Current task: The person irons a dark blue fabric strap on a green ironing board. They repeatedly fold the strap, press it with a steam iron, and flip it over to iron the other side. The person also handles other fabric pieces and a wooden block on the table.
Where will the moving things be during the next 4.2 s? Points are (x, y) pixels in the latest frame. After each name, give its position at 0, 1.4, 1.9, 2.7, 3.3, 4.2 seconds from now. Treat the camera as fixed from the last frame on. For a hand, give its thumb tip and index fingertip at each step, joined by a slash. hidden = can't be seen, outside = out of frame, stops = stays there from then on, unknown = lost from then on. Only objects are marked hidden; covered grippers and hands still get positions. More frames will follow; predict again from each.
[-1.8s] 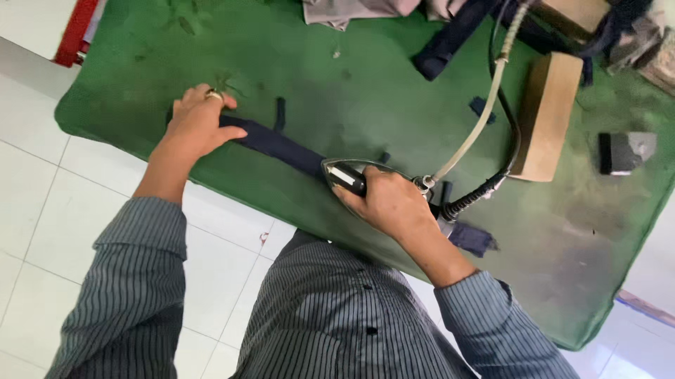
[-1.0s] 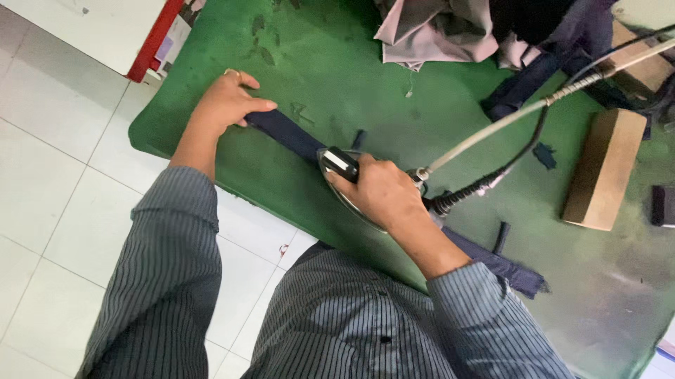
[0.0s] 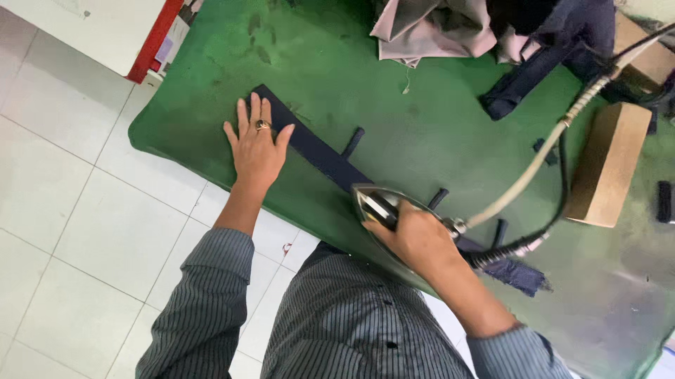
steam iron with black handle: (401, 223) (410, 230) (509, 309) (555, 282) (622, 339) outside
dark blue fabric strap with loops: (356, 183) (356, 183) (356, 183) (356, 183) (356, 183) outside
left hand: (291, 125)/(265, 101) (300, 126)/(284, 92) (383, 177)/(377, 139) (454, 283)/(462, 250) (343, 157)/(300, 157) outside
right hand: (367, 225)/(400, 221) (377, 225)/(408, 229) (497, 299)/(518, 313) (560, 248)/(570, 271) (618, 312)/(626, 335) (502, 116)/(512, 99)

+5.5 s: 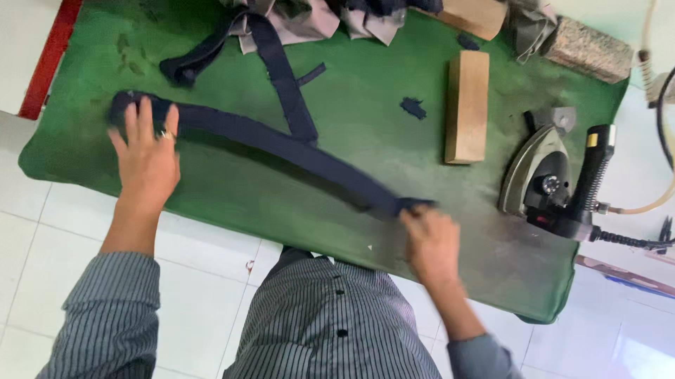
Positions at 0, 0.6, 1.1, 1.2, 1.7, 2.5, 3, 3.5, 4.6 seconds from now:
steam iron with black handle: (554, 187) (554, 187) (554, 187) (554, 187) (554, 187) (468, 266) (459, 268) (457, 288) (436, 245)
dark blue fabric strap with white lining: (269, 139) (259, 155) (255, 164) (257, 166) (264, 168) stops
left hand: (176, 151)/(173, 115) (337, 194)/(350, 178) (335, 215)/(342, 212) (343, 223)/(350, 217) (366, 245)/(378, 234) (386, 252)/(381, 248) (385, 248)/(383, 246) (381, 246)/(399, 237) (343, 243)/(363, 226)
right hand: (412, 229)/(405, 221) (383, 225)/(393, 216) (390, 246)/(383, 238) (389, 251)/(383, 240) (466, 238)/(464, 233) (451, 274)/(474, 268) (438, 286)/(462, 279) (441, 288)/(466, 293) (413, 250)/(441, 246)

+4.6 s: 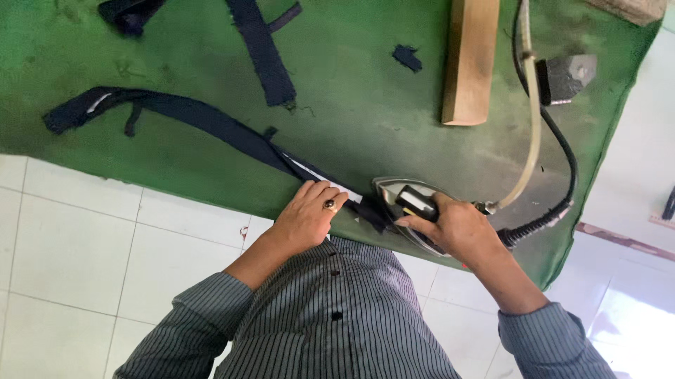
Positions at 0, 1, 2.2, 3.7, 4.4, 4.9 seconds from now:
steam iron with black handle: (427, 216) (406, 209) (427, 227) (325, 160) (328, 166) (302, 156)
dark blue fabric strap with white lining: (234, 132) (224, 130) (224, 136) (252, 131) (258, 134) (254, 129)
left hand: (327, 214)/(348, 196) (325, 210)/(338, 199) (348, 198)/(342, 198) (232, 124)/(231, 139) (260, 157)/(244, 130) (228, 105)/(229, 127)
right hand: (401, 223)/(432, 217) (380, 227)/(408, 212) (403, 251)/(430, 235) (276, 174)/(315, 157) (283, 181)/(324, 164) (255, 174)/(297, 154)

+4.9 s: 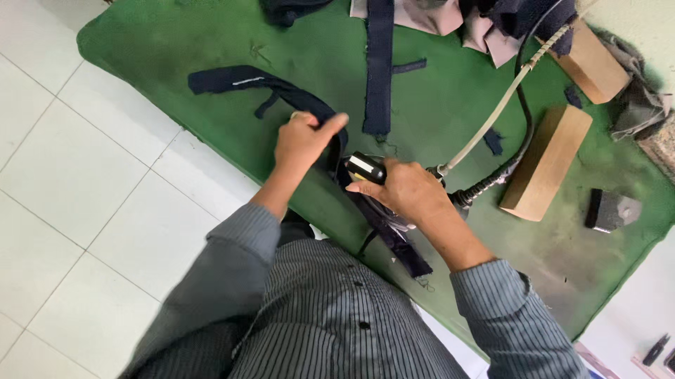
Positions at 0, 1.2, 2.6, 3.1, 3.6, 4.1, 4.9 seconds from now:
steam iron with black handle: (385, 187) (394, 198) (526, 267) (527, 264) (470, 261) (425, 226) (385, 178)
dark blue fabric strap with white lining: (335, 142) (307, 145) (391, 234) (413, 245) (402, 247) (401, 240) (380, 225)
left hand: (337, 117)/(322, 133) (326, 181)/(344, 157) (355, 211)/(361, 207) (371, 233)/(383, 232) (364, 242)/(372, 237) (337, 198)/(344, 184) (284, 132)/(294, 101)
right hand: (351, 190)/(386, 185) (356, 197)/(388, 190) (488, 334)/(496, 340) (523, 254)/(541, 263) (443, 283)/(462, 255) (400, 235)/(422, 218) (352, 178)/(372, 161)

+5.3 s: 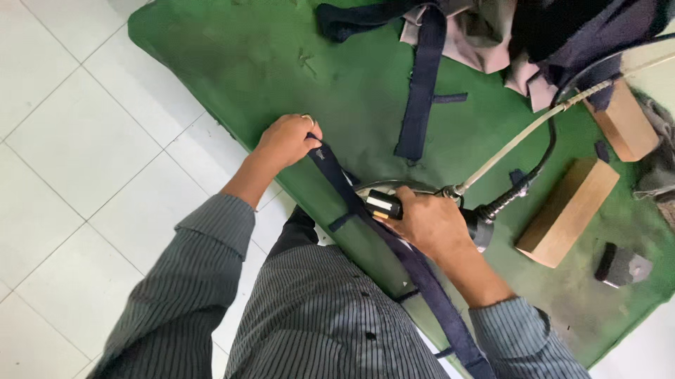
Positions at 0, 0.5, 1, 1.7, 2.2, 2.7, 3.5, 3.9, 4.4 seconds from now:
steam iron with black handle: (413, 214) (385, 182) (380, 175) (363, 160) (405, 179) (443, 221) (400, 191) (379, 177) (499, 283)
dark blue fabric strap with white lining: (403, 251) (398, 247) (393, 242) (389, 242) (393, 247) (412, 260) (406, 257) (396, 248) (410, 260)
left hand: (318, 147)/(319, 140) (305, 143)/(304, 136) (305, 142)/(300, 135) (307, 161)/(307, 162) (313, 158)/(328, 145) (326, 164)/(326, 162) (309, 175)/(323, 166) (303, 164)/(301, 147) (325, 154)/(315, 143)
right hand: (385, 221)/(401, 201) (353, 187)/(374, 169) (343, 169)/(370, 159) (329, 140)/(360, 136) (379, 167)/(412, 157) (418, 226)/(448, 210) (366, 203)/(389, 180) (343, 178)/(374, 157) (484, 268)/(521, 271)

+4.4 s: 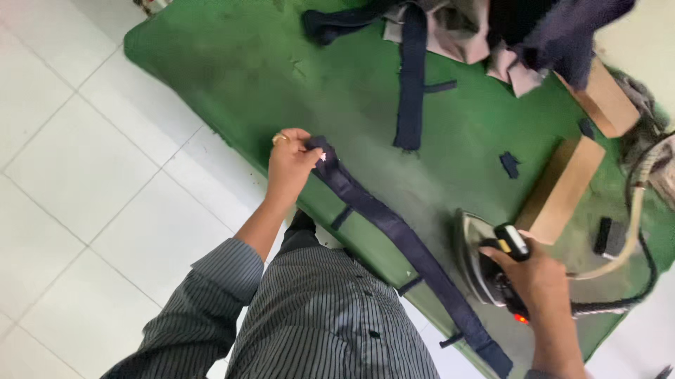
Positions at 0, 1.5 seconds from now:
steam iron with black handle: (501, 263) (587, 293)
dark blue fabric strap with white lining: (411, 244) (528, 171)
left hand: (321, 151)/(311, 140) (336, 121)/(350, 106)

